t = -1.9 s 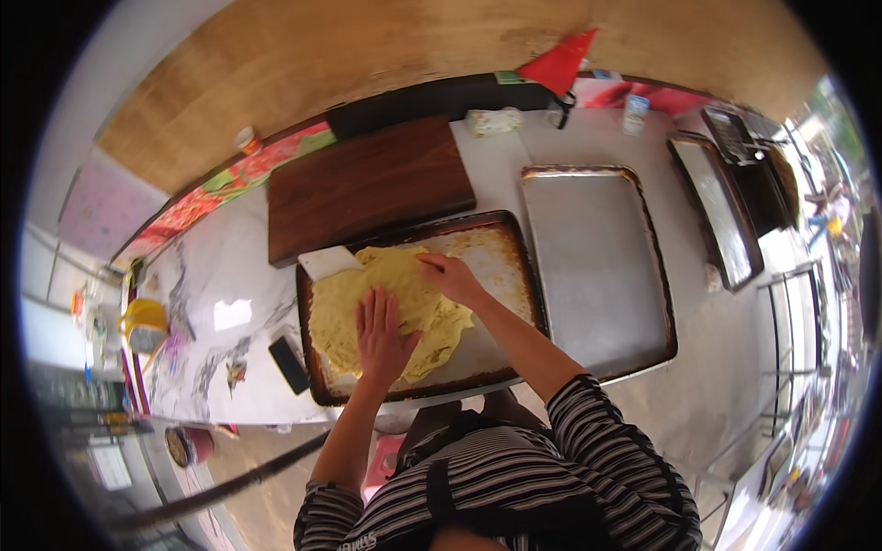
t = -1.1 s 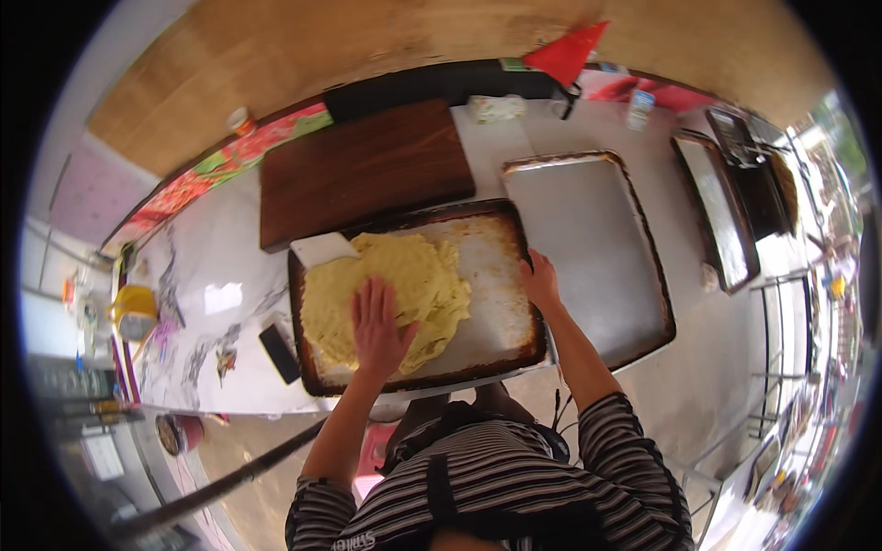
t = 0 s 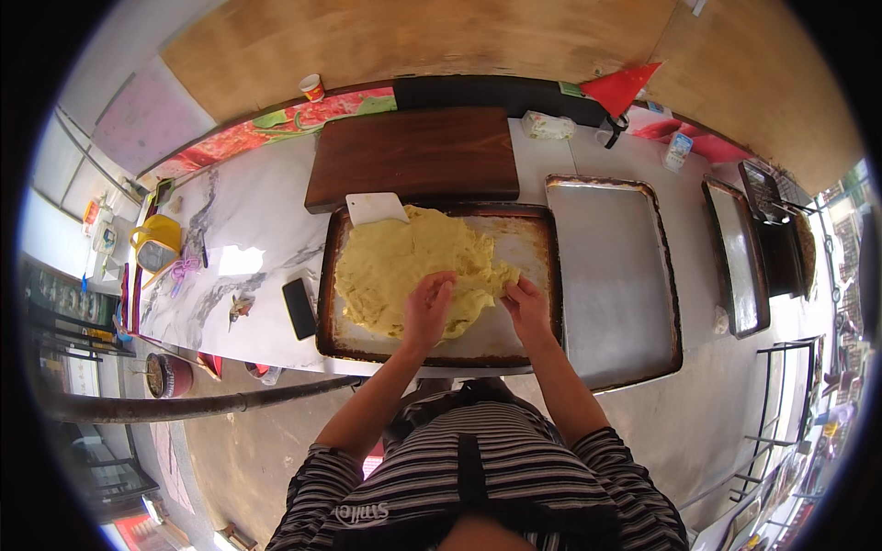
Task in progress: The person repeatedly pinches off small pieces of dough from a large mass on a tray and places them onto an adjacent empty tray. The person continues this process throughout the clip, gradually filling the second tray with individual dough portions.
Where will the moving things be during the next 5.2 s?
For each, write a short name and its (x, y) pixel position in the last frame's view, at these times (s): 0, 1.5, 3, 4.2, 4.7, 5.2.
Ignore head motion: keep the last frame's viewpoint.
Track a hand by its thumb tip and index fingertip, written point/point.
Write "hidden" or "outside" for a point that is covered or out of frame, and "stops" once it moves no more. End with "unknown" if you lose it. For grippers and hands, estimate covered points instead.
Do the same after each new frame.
yellow dough portion: (506, 278) (462, 286) (480, 329) (486, 347) (479, 336) (484, 336)
left hand: (452, 289)/(450, 275) (454, 248)/(481, 234) (496, 306)/(497, 324) (494, 322)/(507, 307) (488, 316)/(498, 325) (492, 320)/(502, 306)
right hand: (509, 282)/(507, 272) (494, 291)/(492, 253) (509, 319)/(506, 299) (507, 330)/(503, 315) (521, 319)/(521, 318) (519, 324)/(519, 312)

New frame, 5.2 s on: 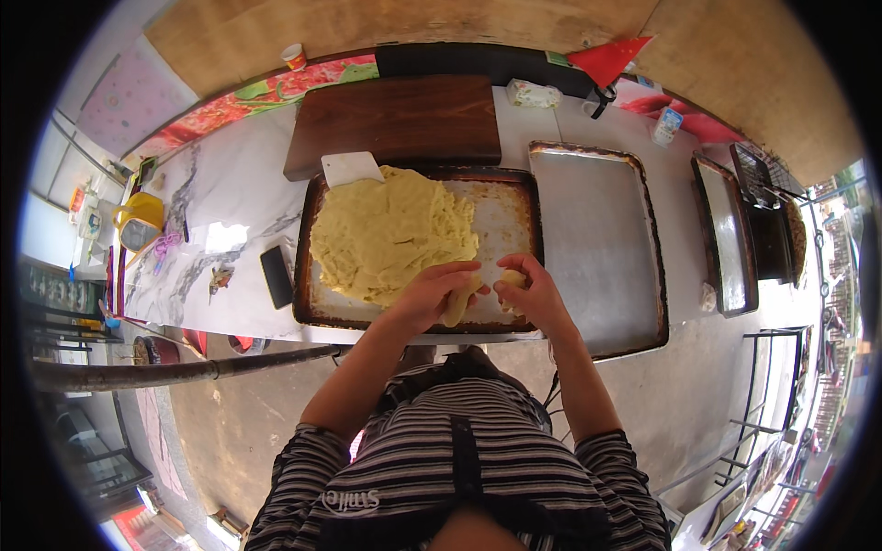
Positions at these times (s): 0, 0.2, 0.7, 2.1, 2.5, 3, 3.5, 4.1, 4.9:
yellow dough portion: (462, 300) (469, 302) (503, 286) (574, 268) (582, 256) stops
left hand: (469, 281)/(480, 268) (472, 279)/(480, 258) (468, 278)/(473, 288) (431, 243)/(425, 222) (475, 298)/(480, 272) (493, 314)/(496, 305) (494, 296)/(504, 302) (496, 295)/(502, 297) (473, 337)/(473, 327)
right hand: (497, 285)/(497, 274) (491, 293)/(488, 274) (495, 285)/(494, 282) (588, 275)/(598, 259) (589, 315)/(591, 310) (598, 358)/(578, 370) (591, 393)/(569, 402) (559, 399)/(558, 404) (549, 408)/(551, 415)

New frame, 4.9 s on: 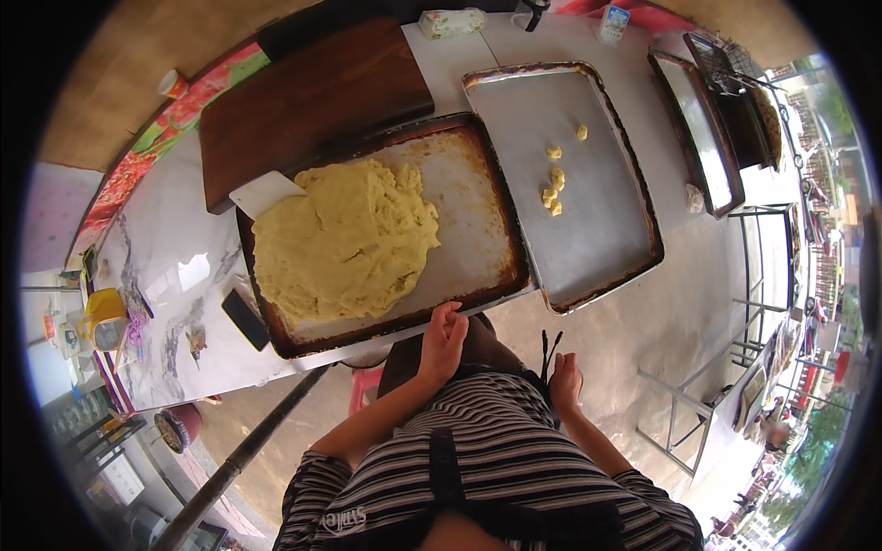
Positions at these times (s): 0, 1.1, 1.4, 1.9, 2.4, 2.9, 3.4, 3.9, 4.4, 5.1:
yellow dough portion: hidden hidden hidden (439, 243) (429, 242) (444, 250) (416, 231) (441, 249) (439, 257) (438, 305)
left hand: (463, 320)/(458, 307) (383, 266)/(356, 225) (390, 263)/(358, 211) (395, 259)/(362, 217) (413, 217)/(436, 225) (414, 226)/(449, 211) (390, 208)/(428, 185) (415, 220)/(421, 174) (423, 203)/(450, 210) (457, 265)/(461, 281)
right hand: (559, 355)/(563, 361) (466, 279)/(464, 253) (392, 248)/(382, 204) (435, 244)/(429, 237) (453, 238)/(446, 224) (442, 232)/(442, 203) (447, 250)/(438, 205) (474, 259)/(446, 207) (452, 261)/(450, 220) (476, 275)/(473, 256)

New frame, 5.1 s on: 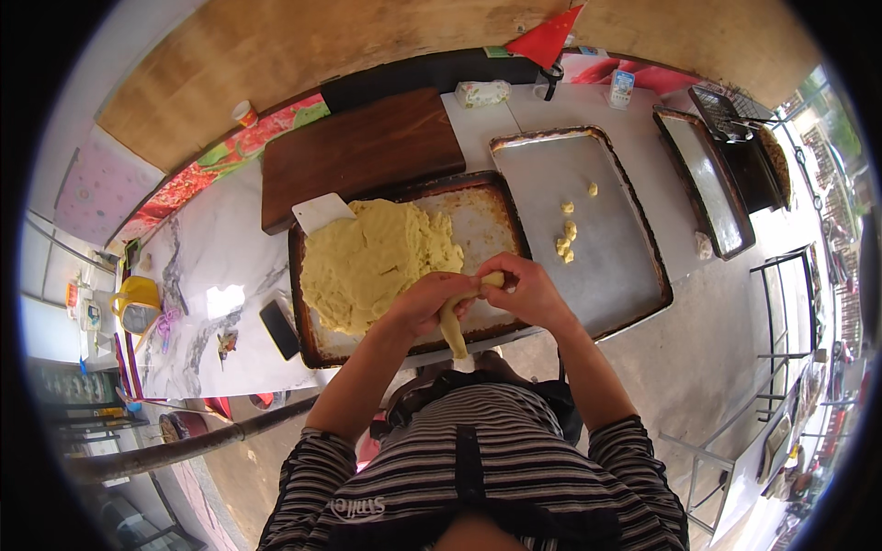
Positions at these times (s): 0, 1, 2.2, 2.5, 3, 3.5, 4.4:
yellow dough portion: (455, 311) (464, 314) (475, 300) (474, 297) (502, 290) (499, 286) (521, 291)
left hand: (472, 278)/(476, 294) (479, 288)/(487, 295) (481, 283)/(491, 286) (475, 281)/(481, 292) (477, 279)/(480, 277) (477, 280)/(477, 275) (451, 281)/(454, 275)
right hand: (487, 287)/(486, 272) (485, 296)/(481, 276) (490, 295)/(487, 274) (502, 282)/(500, 276) (499, 284)/(496, 265) (488, 292)/(489, 270) (529, 262)/(516, 268)

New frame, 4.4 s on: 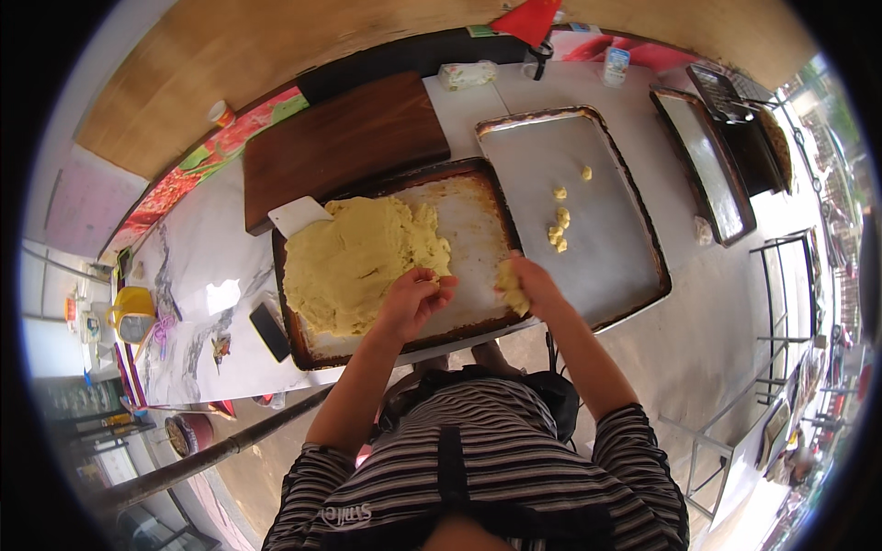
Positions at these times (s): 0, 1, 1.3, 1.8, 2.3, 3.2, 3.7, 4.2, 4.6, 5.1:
yellow dough portion: (511, 285) (554, 180) stops
yellow dough portion: hidden hidden (426, 238) (442, 270) (433, 268) (414, 263) (445, 256) (435, 272) (436, 294) (437, 311)
left hand: (435, 281)/(439, 273) (387, 285)/(377, 272) (384, 279)/(376, 266) (423, 240)/(441, 242) (405, 247)/(441, 236) (388, 229)/(410, 207) (431, 258)/(429, 215) (420, 227)/(446, 238) (444, 263)/(458, 283) (449, 281)/(459, 291)
right hand: (519, 254)/(506, 260) (419, 218)/(423, 225) (428, 242)/(428, 229) (442, 272)/(445, 254) (425, 269)/(419, 248) (431, 274)/(425, 241) (462, 248)/(447, 218) (441, 272)/(445, 235) (468, 270)/(458, 257) (473, 288)/(471, 273)

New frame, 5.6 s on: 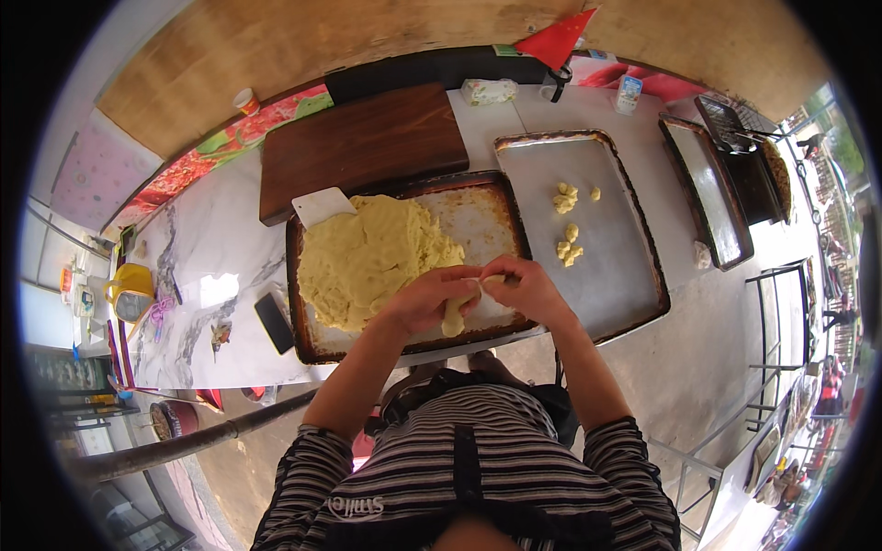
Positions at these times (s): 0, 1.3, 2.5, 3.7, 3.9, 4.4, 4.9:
yellow dough portion: (456, 306) (463, 317) (464, 310) (468, 297) (487, 297) (557, 256) (557, 256)
left hand: (469, 280)/(486, 274) (477, 289)/(491, 283) (471, 282)/(487, 279) (469, 279)/(478, 283) (478, 283)/(477, 285) (485, 271)/(488, 270) (483, 272)/(490, 273)
right hand: (485, 284)/(488, 278) (484, 295)/(482, 281) (484, 291)/(484, 280) (493, 291)/(487, 281) (487, 299)/(482, 283) (510, 284)/(510, 268) (510, 284)/(514, 274)

